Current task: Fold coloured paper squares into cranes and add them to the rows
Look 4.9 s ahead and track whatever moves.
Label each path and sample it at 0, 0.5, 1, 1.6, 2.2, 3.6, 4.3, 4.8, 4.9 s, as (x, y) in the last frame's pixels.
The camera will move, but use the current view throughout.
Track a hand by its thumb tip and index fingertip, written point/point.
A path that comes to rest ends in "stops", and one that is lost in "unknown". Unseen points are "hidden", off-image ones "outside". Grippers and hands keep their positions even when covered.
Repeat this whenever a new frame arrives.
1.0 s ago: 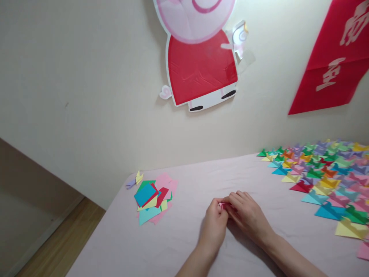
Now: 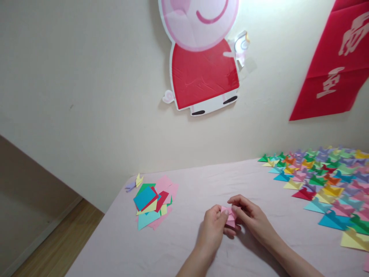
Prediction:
left hand: (230, 208)/(232, 213) (226, 211)/(226, 219) (246, 245)/(232, 215) (246, 244)/(232, 214) (247, 243)/(236, 215) (252, 250)/(230, 217) (240, 254)/(216, 220) stops
right hand: (232, 206)/(229, 205) (232, 209)/(226, 205) (241, 206)/(234, 202) (240, 206)/(230, 194) (236, 206)/(233, 194) (236, 207)/(228, 195) (234, 202)/(227, 193) (233, 208)/(222, 199) (236, 207)/(224, 198)

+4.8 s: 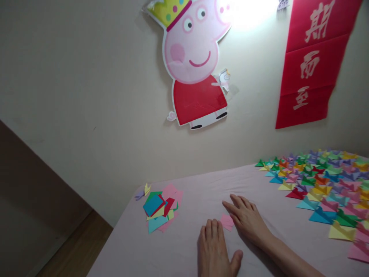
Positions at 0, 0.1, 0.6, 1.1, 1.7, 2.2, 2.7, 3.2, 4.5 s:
pink folded paper crane: (227, 222) (227, 222) (230, 225) (231, 227) (230, 221) (234, 224) (236, 225) (235, 226) (232, 224)
left hand: (241, 253)/(221, 224) (242, 253)/(220, 224) (225, 236)/(228, 238) (224, 233)/(234, 224) (227, 230)/(235, 230) (230, 223)/(231, 224) (233, 223)/(233, 225) (231, 220)/(232, 223) (228, 217)/(231, 219)
right hand: (233, 211)/(223, 202) (236, 209)/(225, 202) (230, 214)/(227, 217) (237, 220)/(232, 220) (233, 225)/(232, 229) (236, 220)/(238, 227) (238, 219)/(240, 225) (236, 220)/(238, 223) (234, 217)/(233, 218)

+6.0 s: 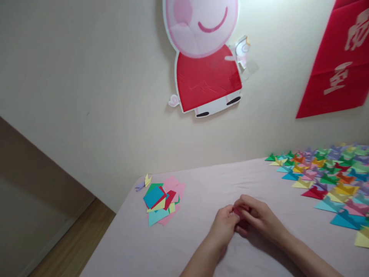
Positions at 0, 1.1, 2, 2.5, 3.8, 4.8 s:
left hand: (245, 215)/(248, 212) (237, 203)/(238, 216) (250, 240)/(236, 214) (251, 242)/(237, 216) (262, 249)/(240, 217) (240, 238)/(234, 218)
right hand: (238, 207)/(237, 213) (240, 200)/(235, 202) (238, 205)/(235, 208) (241, 205)/(237, 208) (247, 209)/(234, 195) (250, 207)/(235, 202)

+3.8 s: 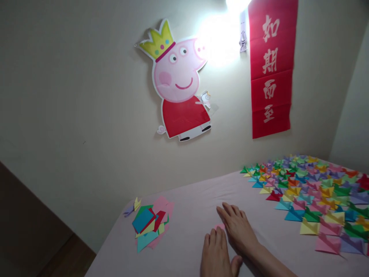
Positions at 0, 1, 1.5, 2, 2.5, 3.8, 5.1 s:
pink folded paper crane: (221, 229) (219, 229) (217, 229) (216, 230) (219, 230) (217, 230) (215, 222)
left hand: (243, 257)/(224, 230) (222, 248)/(217, 230) (220, 233)/(218, 227) (220, 232)/(218, 227) (216, 228)/(219, 229) (216, 226)/(216, 231) (217, 221)/(217, 229)
right hand: (229, 220)/(217, 208) (229, 217)/(218, 215) (227, 228)/(223, 231) (222, 227)/(222, 233) (223, 227)/(222, 231) (218, 224)/(221, 230) (215, 218)/(218, 225)

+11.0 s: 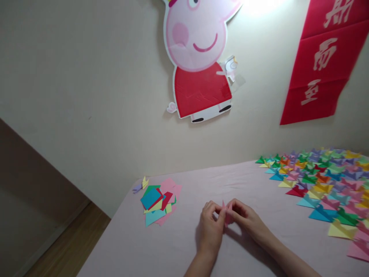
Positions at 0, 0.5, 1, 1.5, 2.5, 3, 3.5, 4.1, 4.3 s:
pink folded paper crane: (228, 213) (230, 210) (233, 208) (232, 212) (232, 211) (230, 210) (230, 212) (230, 211) (229, 208)
left hand: (225, 208)/(225, 219) (228, 211)/(229, 218) (231, 214)/(232, 221) (226, 211)/(228, 209) (225, 209)/(225, 214) (225, 207)/(226, 213) (228, 207)/(227, 214) (228, 208)/(227, 213) (228, 210)/(228, 210)
right hand: (227, 209)/(227, 212) (230, 205)/(230, 209) (234, 200)/(237, 208) (231, 204)/(233, 209) (229, 210)/(227, 213) (231, 209)/(227, 211) (230, 210)/(228, 213) (229, 209)/(230, 215) (229, 206)/(232, 213)

